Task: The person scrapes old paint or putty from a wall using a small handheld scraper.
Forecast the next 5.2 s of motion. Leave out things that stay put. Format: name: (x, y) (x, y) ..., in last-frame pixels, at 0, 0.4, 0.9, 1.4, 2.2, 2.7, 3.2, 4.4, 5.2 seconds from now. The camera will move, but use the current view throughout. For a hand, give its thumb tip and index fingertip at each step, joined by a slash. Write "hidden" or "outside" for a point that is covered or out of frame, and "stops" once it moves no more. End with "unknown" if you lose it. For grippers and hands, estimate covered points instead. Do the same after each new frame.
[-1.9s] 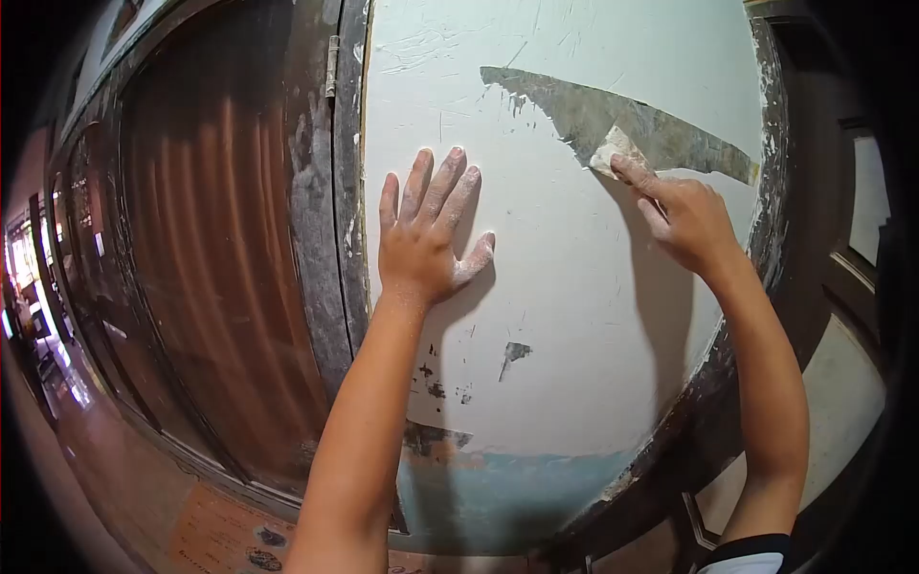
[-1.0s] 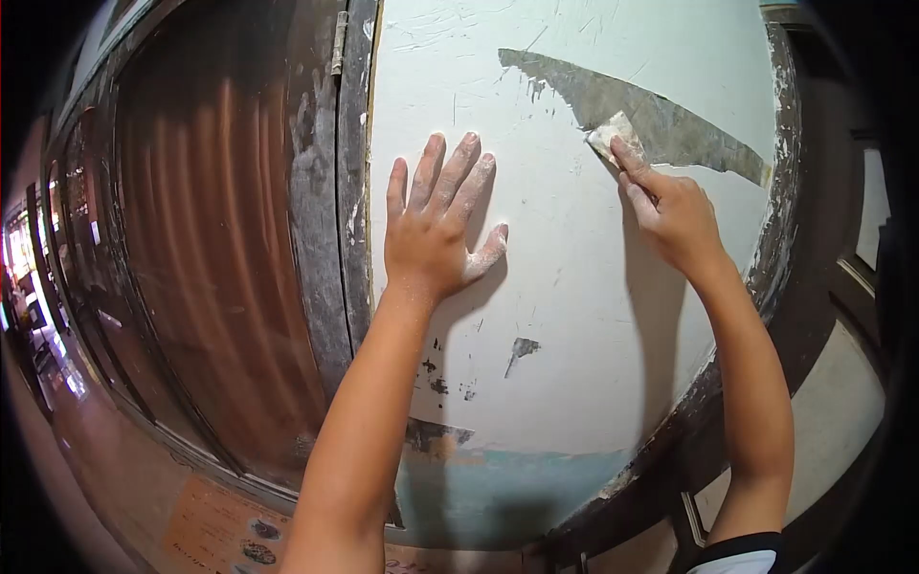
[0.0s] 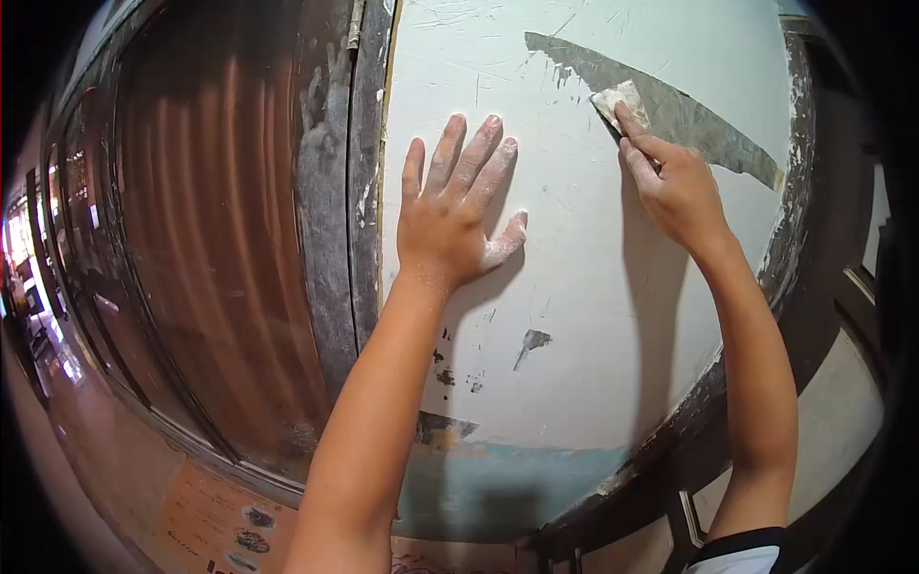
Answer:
small paint-covered metal scraper: (622, 110) (608, 90) (634, 123) (655, 158) (648, 154) (642, 148) (635, 139) (617, 111) (600, 87)
right hand: (626, 148)/(614, 119) (613, 124)/(601, 99) (645, 162)/(629, 128) (664, 199)/(647, 156) (657, 195)/(640, 153) (650, 192)/(633, 150) (644, 182)/(627, 141) (625, 150)/(610, 108) (608, 125)/(592, 94)

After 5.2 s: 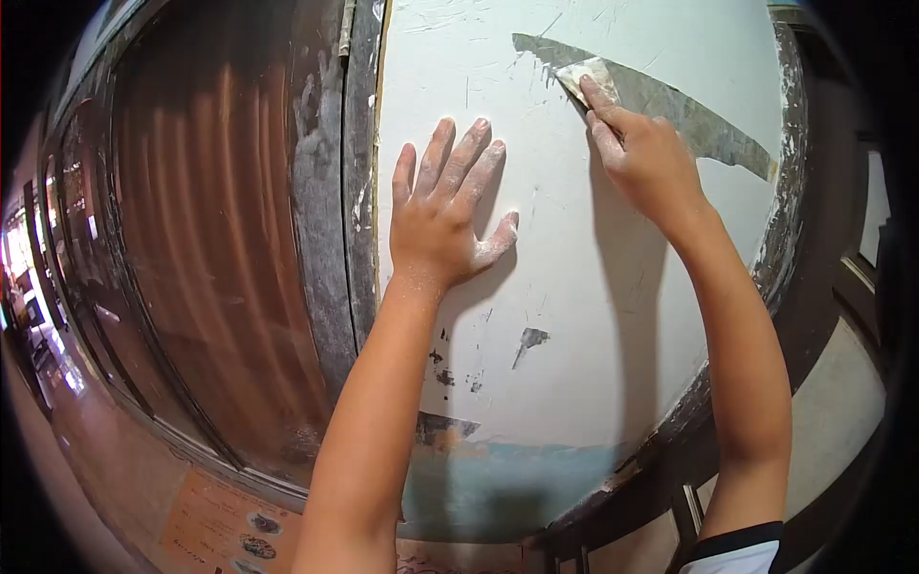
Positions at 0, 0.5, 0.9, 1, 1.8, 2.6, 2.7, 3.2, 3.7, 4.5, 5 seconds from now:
small paint-covered metal scraper: (589, 85) (586, 84) (573, 74) (570, 71) (556, 62) (576, 75) (574, 73) (556, 63) (620, 107) (636, 147) (627, 140)
right hand: (597, 122)/(581, 92) (596, 123)/(578, 90) (581, 111)/(566, 85) (579, 108)/(565, 86) (567, 98)/(555, 69) (590, 117)/(574, 90) (588, 116)/(569, 86) (574, 100)/(549, 65) (638, 150)/(614, 112) (652, 193)/(632, 152) (641, 185)/(619, 143)

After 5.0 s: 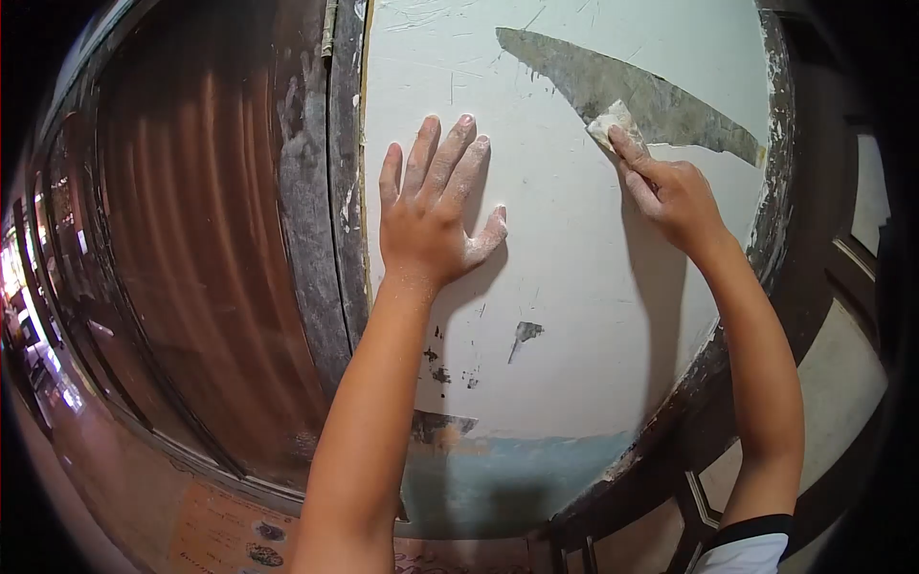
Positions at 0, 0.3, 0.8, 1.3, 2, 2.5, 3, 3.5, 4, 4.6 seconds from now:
small paint-covered metal scraper: (615, 131) (609, 125) (599, 110) (589, 97) (562, 72) (549, 63) (539, 58) (485, 186) (467, 106) (470, 68)
right hand: (630, 174)/(606, 133) (623, 168)/(601, 126) (610, 154)/(592, 111) (599, 136)/(578, 99) (578, 114)/(558, 84) (563, 103)/(548, 83) (553, 105)/(531, 64) (507, 249)/(490, 177) (618, 101)/(620, 50) (617, 105)/(622, 56)

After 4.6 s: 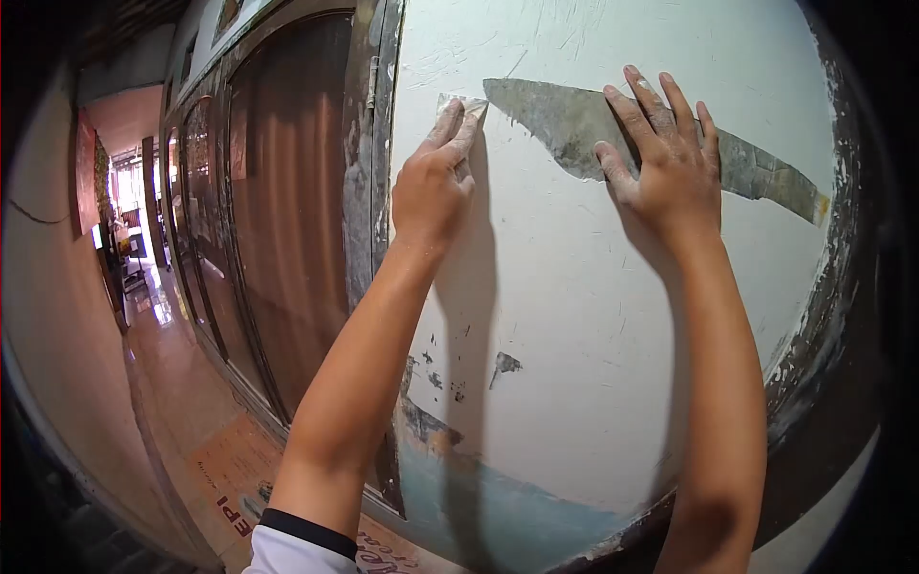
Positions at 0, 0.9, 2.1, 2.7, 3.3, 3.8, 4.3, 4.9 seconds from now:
small paint-covered metal scraper: (459, 119) (460, 118) (456, 102) (453, 99) (453, 101) (454, 111) (454, 110) (456, 117)
left hand: (453, 154)/(472, 112) (455, 152)/(474, 114) (450, 136)/(464, 99) (443, 130)/(463, 96) (444, 132)/(465, 93) (446, 142)/(464, 104) (447, 139)/(463, 101) (452, 153)/(469, 112)

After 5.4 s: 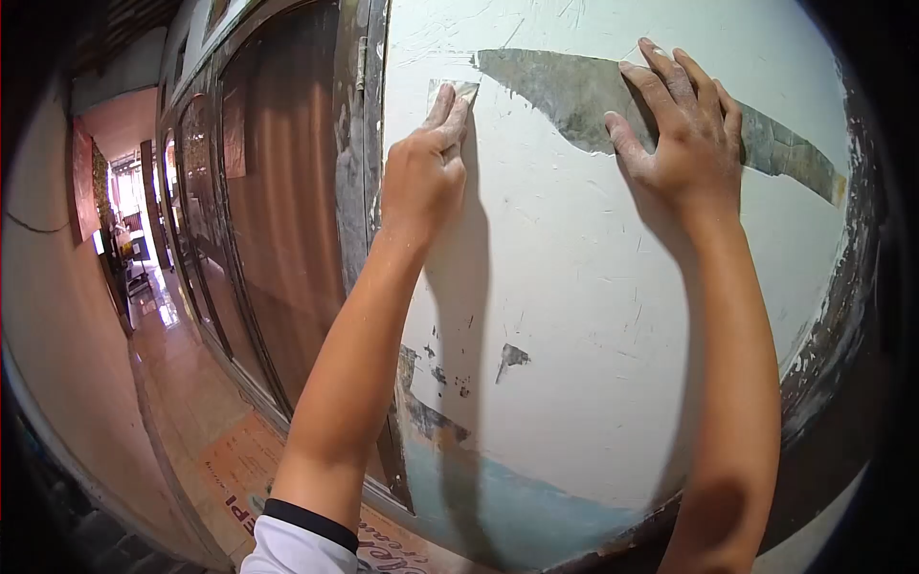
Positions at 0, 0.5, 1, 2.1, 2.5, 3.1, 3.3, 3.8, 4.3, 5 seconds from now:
small paint-covered metal scraper: (452, 103) (456, 99) (463, 118) (477, 128) (484, 139) (495, 194) (500, 152) (510, 175) (517, 191) (522, 250)
left hand: (451, 136)/(466, 96) (449, 141)/(469, 95) (463, 155)/(474, 114) (471, 179)/(488, 127) (472, 188)/(493, 137) (488, 241)/(513, 187) (490, 202)/(511, 153) (498, 228)/(522, 177) (503, 246)/(529, 197) (500, 303)/(530, 256)

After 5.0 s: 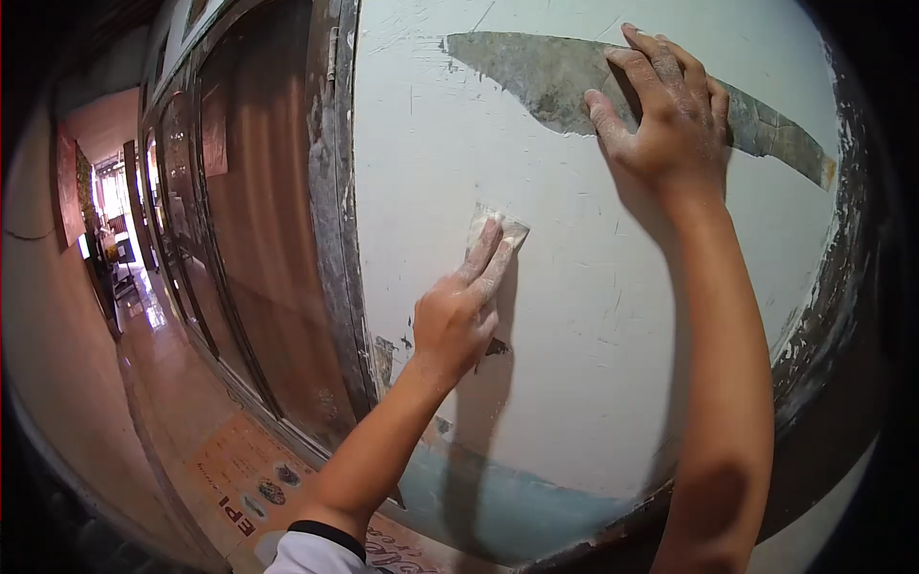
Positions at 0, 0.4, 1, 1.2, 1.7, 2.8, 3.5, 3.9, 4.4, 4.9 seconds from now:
small paint-covered metal scraper: (495, 237) (493, 231) (483, 173) (488, 187) (496, 151) (477, 107) (464, 106) (442, 88) (431, 90) (419, 61)
left hand: (475, 291)/(504, 242) (473, 282)/(499, 236) (472, 230)/(493, 181) (480, 242)/(497, 195) (485, 219)/(512, 166) (470, 168)/(491, 115) (452, 162)/(477, 111) (434, 139)/(457, 91) (421, 143)/(445, 94) (413, 103)/(431, 61)
right hand: (604, 97)/(614, 55) (597, 94)/(588, 31) (595, 97)/(589, 35) (598, 97)/(590, 35) (599, 101)/(592, 43) (602, 104)/(597, 46) (602, 104)/(600, 49) stops

